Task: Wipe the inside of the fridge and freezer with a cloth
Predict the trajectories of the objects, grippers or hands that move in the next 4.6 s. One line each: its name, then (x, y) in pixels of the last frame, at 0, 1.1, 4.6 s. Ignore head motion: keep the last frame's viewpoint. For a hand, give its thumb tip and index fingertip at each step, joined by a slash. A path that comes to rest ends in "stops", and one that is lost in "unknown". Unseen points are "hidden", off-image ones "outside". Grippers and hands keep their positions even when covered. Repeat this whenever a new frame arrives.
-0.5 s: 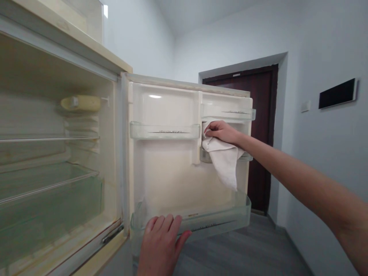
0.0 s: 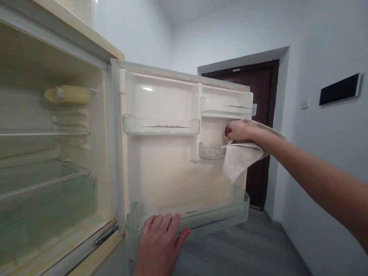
white cloth: (239, 156) (235, 156) (177, 167)
right hand: (227, 138)/(225, 139) (225, 146)/(224, 147) (167, 175)/(163, 174)

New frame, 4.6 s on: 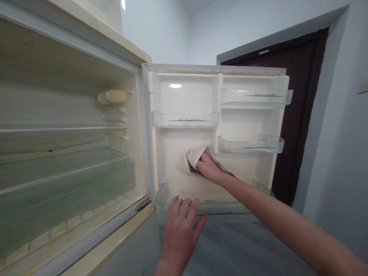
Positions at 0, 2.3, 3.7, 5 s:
white cloth: (197, 157) (238, 184) (185, 193) (150, 146)
right hand: (188, 163)/(185, 163) (237, 170)/(236, 170) (192, 207)/(190, 212) (141, 153)/(143, 161)

